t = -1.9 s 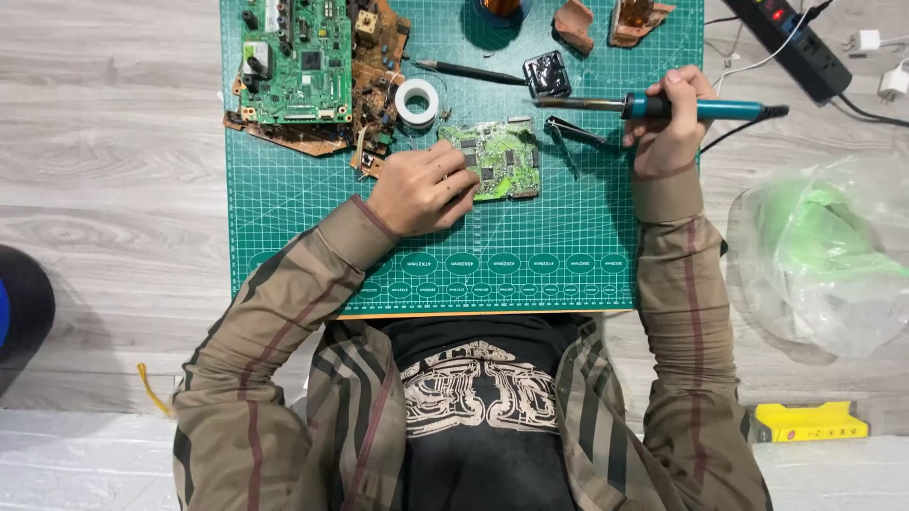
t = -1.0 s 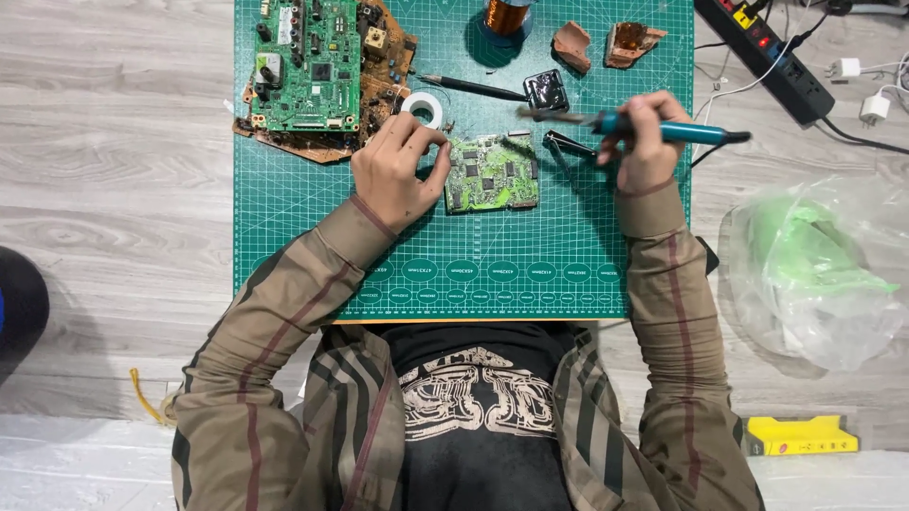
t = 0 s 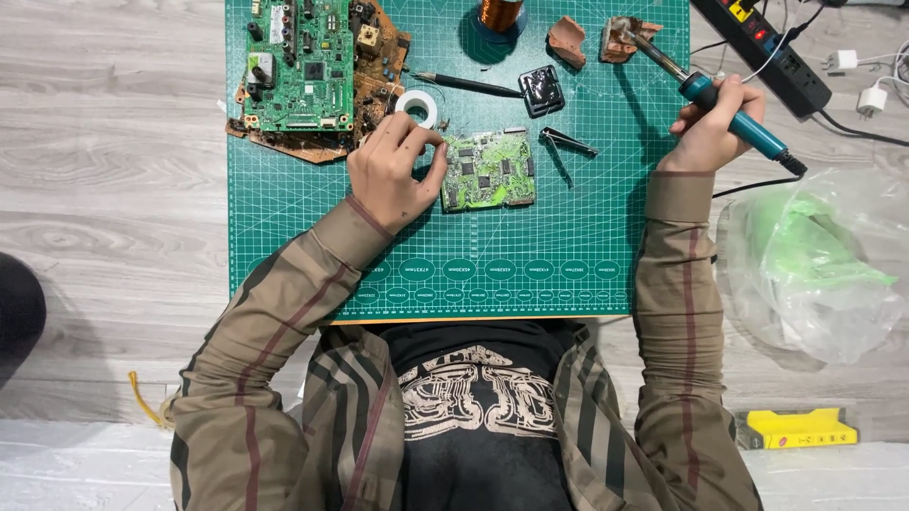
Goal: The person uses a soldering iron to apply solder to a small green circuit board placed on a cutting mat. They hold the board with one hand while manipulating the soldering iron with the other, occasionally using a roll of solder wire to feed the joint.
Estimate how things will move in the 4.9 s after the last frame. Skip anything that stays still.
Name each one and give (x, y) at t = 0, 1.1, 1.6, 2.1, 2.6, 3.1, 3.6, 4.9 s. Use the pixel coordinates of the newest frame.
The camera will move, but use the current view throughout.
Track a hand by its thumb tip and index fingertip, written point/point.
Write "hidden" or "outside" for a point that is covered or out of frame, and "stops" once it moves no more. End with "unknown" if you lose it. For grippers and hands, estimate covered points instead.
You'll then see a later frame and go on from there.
teal-handled soldering iron: (706, 95) (580, 133) (582, 131) (581, 133) (580, 132) (581, 133) (629, 156) (618, 171)
left hand: (441, 138)/(436, 144) (430, 142)/(423, 149) (433, 142)/(424, 150) (432, 142)/(425, 150) (432, 143)/(425, 150) (432, 143)/(425, 150) (446, 156)/(443, 166) (478, 198)/(462, 204)
right hand: (737, 80)/(722, 97) (586, 108)/(583, 125) (589, 108)/(585, 123) (589, 107)/(585, 124) (589, 107)/(584, 122) (589, 107)/(585, 124) (640, 142)/(628, 141) (629, 167)/(641, 159)

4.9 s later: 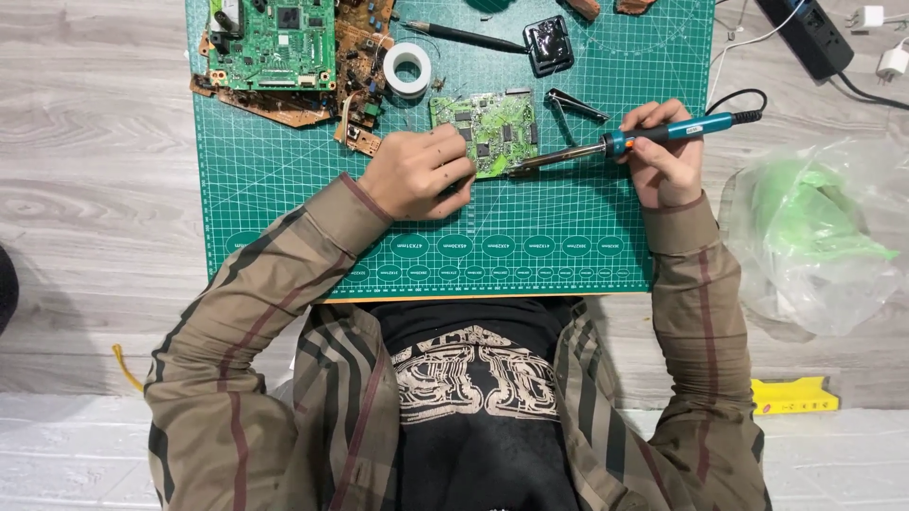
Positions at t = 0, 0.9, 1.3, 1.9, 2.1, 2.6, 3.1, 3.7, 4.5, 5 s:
right hand: (639, 136)/(652, 127) (630, 139)/(643, 130) (635, 137)/(646, 128) (630, 136)/(642, 125) (628, 136)/(641, 124) (639, 130)/(650, 122) (629, 126)/(639, 117) (622, 119)/(636, 117) (616, 116)/(626, 116) (626, 108)/(634, 117)

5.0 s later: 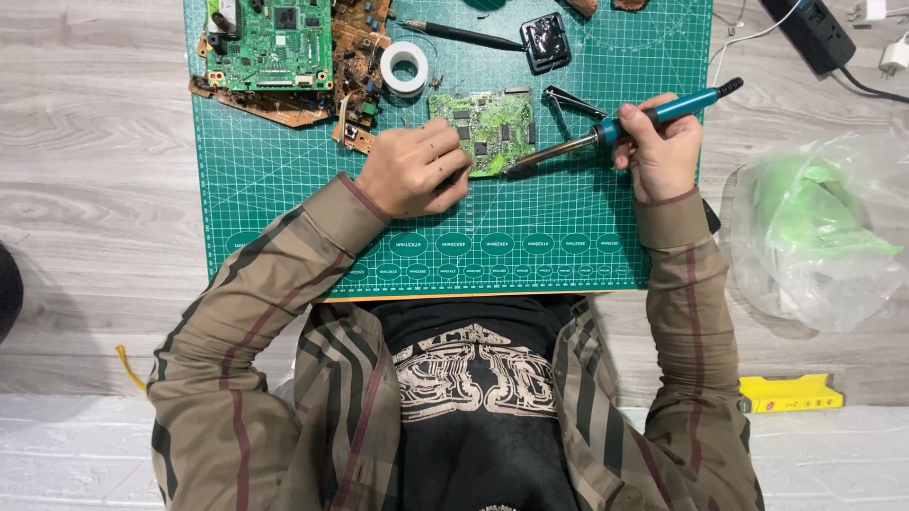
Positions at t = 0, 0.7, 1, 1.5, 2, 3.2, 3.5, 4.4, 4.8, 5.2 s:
teal-handled soldering iron: (618, 128) (614, 129) (614, 127) (688, 92) (683, 60) (686, 65) (683, 66) (698, 69) (684, 65) (662, 74)
left hand: (470, 161)/(454, 172) (466, 157)/(457, 160) (466, 157)/(457, 160) (462, 150)/(456, 152) stops
right hand: (624, 104)/(632, 114) (617, 103)/(636, 123) (619, 102)/(636, 120) (717, 72)/(710, 103) (705, 45)/(700, 53) (710, 48)/(704, 61) (709, 49)/(703, 62) (721, 53)/(716, 65) (694, 58)/(697, 58) (659, 73)/(675, 74)

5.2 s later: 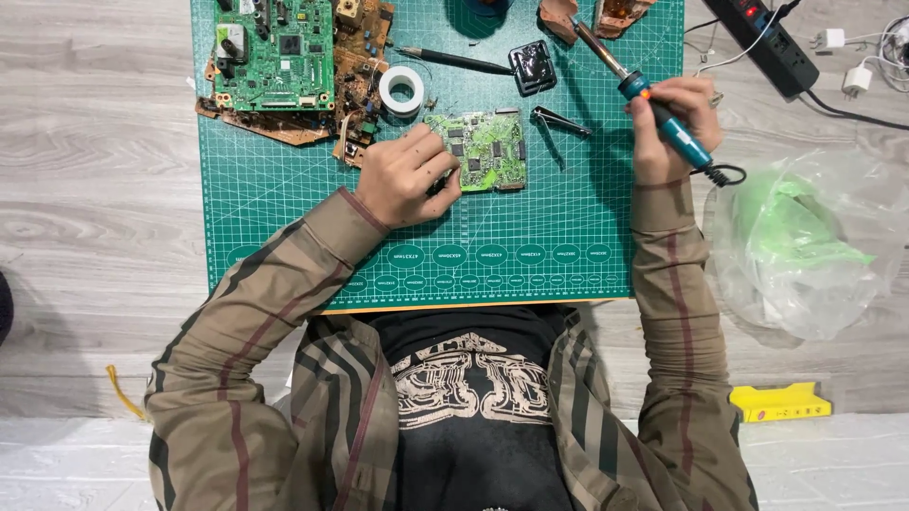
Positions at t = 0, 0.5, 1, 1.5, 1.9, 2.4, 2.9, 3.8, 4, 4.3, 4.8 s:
teal-handled soldering iron: (641, 94) (631, 98) (632, 100) (619, 104) (623, 105) (632, 102) (658, 112) (619, 147) (610, 153) stops
left hand: (456, 163)/(449, 166) (457, 162)/(449, 166) (457, 163)/(449, 167) (458, 163)/(448, 168) (458, 163)/(449, 165) (456, 163)/(448, 167) (455, 165)/(447, 169) (470, 184)/(462, 183) stops
right hand: (638, 93)/(652, 94) (625, 102)/(638, 102) (627, 103)/(643, 104) (610, 112)/(618, 116) (616, 112)/(623, 115) (627, 102)/(640, 109) (667, 101)/(681, 101) (623, 129)/(621, 133) (613, 134)/(607, 141) stops

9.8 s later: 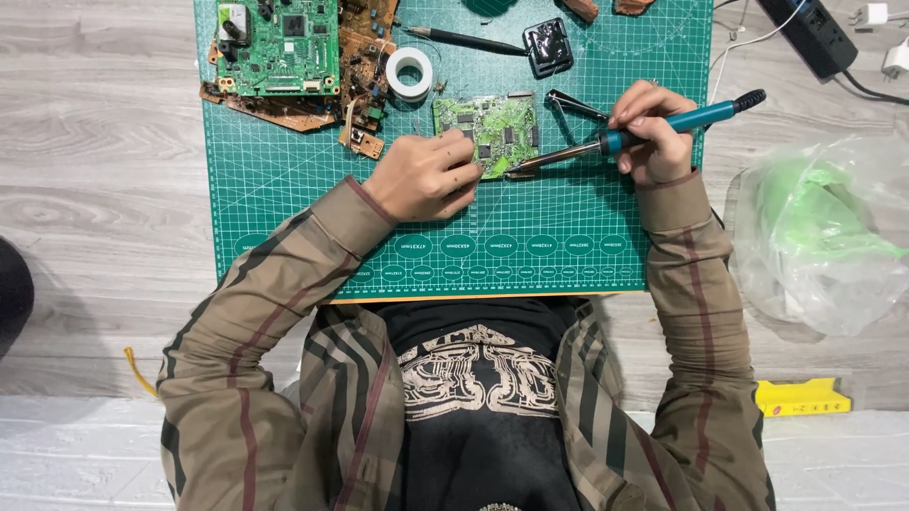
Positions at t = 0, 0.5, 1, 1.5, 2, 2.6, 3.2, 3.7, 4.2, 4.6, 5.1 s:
teal-handled soldering iron: (625, 139) (625, 139) (626, 138) (623, 140) (623, 139) (623, 139) (623, 139) (623, 141) (626, 139) (628, 138) (710, 68)
right hand: (630, 116)/(624, 123) (630, 116)/(624, 123) (632, 115)/(626, 122) (628, 116)/(621, 124) (629, 115)/(621, 123) (630, 116)/(622, 123) (630, 116)/(622, 124) (628, 117)/(621, 125) (632, 115)/(626, 122) (634, 116)/(627, 123) (734, 48)/(727, 45)

